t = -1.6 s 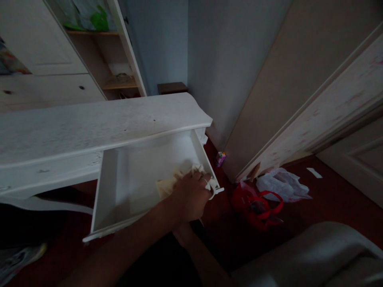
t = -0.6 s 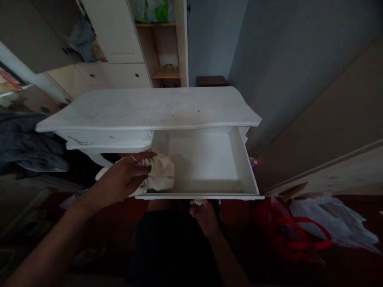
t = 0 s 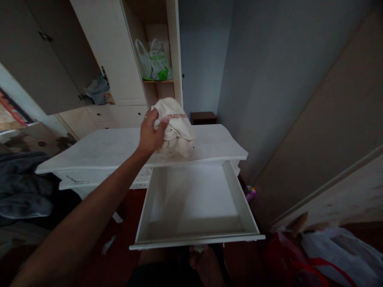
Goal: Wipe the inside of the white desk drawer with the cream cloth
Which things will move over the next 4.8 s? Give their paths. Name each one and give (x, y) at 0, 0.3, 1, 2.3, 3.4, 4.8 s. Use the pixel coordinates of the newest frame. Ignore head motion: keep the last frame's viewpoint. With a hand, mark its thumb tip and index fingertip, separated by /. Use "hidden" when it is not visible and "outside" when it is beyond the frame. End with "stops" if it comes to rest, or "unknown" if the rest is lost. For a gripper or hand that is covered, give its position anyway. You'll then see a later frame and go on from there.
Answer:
cream cloth: (174, 128) (187, 143) (179, 145) stops
white desk drawer: (194, 204) (194, 206) (197, 202) (200, 189) (196, 171) (194, 171)
left hand: (169, 119)/(167, 113) (185, 143)/(183, 138) unknown
right hand: (204, 246)/(195, 246) (204, 247)/(196, 248) (207, 246)/(195, 249) (210, 210)/(198, 218) (198, 169)/(191, 174) (184, 173)/(190, 181)

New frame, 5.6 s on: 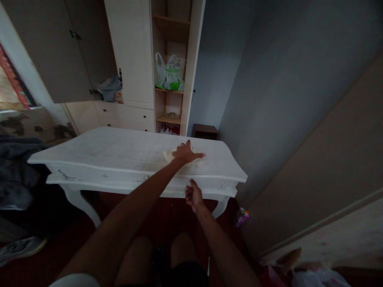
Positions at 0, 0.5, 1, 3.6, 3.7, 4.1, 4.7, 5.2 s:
cream cloth: (184, 156) (230, 189) (207, 188) (165, 188) (177, 196) (195, 200) (214, 176) (201, 157)
left hand: (201, 156)/(190, 145) (237, 197)/(243, 188) (211, 195)/(217, 194) (160, 187)/(156, 184) (175, 192)/(172, 187) (192, 194)/(190, 188) (188, 196)/(190, 197) (190, 180)/(195, 184)
right hand: (192, 179)/(187, 187) (193, 180)/(185, 185) (176, 208)/(174, 212) (176, 222)/(178, 234) (177, 222)/(178, 233) (215, 217)/(219, 206) (214, 173)/(219, 157) (198, 164)/(199, 151)

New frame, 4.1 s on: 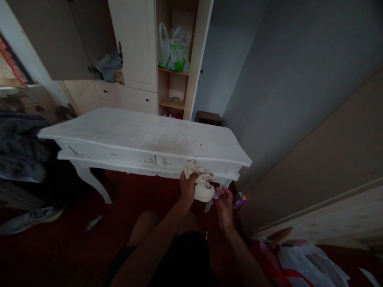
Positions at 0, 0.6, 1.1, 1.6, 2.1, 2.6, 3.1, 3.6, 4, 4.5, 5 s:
cream cloth: (200, 180) (220, 158) (207, 141) (216, 143) stops
left hand: (198, 174)/(195, 169) (194, 176)/(195, 176) (195, 162)/(200, 166) (195, 166)/(197, 173) (159, 126)/(159, 133) (161, 129)/(159, 137) (161, 130)/(160, 139) (163, 131)/(162, 140) (179, 164)/(177, 172) (196, 163)/(200, 167) (197, 177)/(204, 182)
right hand: (218, 195)/(222, 186) (221, 155)/(227, 140) (204, 147)/(205, 134) (244, 137)/(240, 142) (239, 143)/(237, 145) stops

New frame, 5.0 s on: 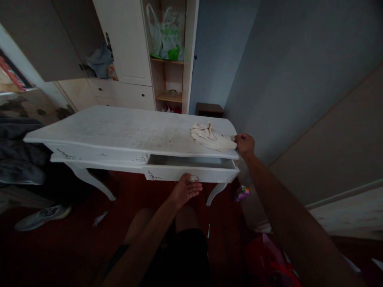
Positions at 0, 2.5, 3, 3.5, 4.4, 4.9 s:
cream cloth: (211, 137) (203, 137) (197, 175) (186, 182) (204, 178) (213, 173)
white desk drawer: (192, 169) hidden (190, 196) stops
right hand: (237, 136)/(234, 139) (194, 139)/(196, 128) (191, 178)/(183, 172) (186, 188)/(177, 180) (197, 176)/(208, 165) (213, 161)/(224, 157)

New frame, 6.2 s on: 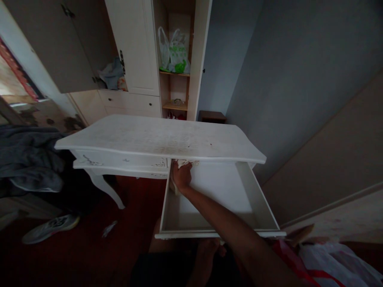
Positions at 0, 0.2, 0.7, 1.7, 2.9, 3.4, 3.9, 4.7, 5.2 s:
cream cloth: (179, 172) (178, 176) (181, 176) (180, 209) (184, 204) (196, 216) (194, 190) (192, 207) (190, 221)
left hand: (215, 237)/(222, 254) (215, 236)/(222, 250) (214, 240)/(220, 245) (213, 242)/(222, 251) (215, 243)/(221, 250) (215, 245)/(220, 252) (216, 244)/(220, 252) (218, 246)/(220, 253) (215, 244)/(220, 252)
right hand: (176, 162)/(186, 162) (174, 167)/(181, 164) (174, 174)/(175, 167) (189, 222)/(179, 222) (178, 211)/(175, 207) (198, 225)/(198, 223) (197, 196)/(182, 187) unknown

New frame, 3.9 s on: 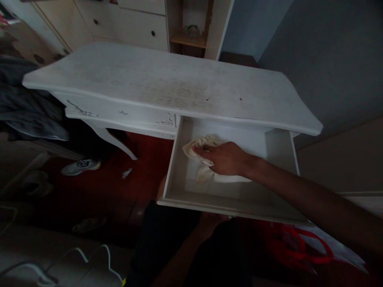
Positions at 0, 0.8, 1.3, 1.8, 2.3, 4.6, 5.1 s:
cream cloth: (207, 158) (202, 176) (198, 189) (199, 146) (187, 165) (214, 195) (188, 187)

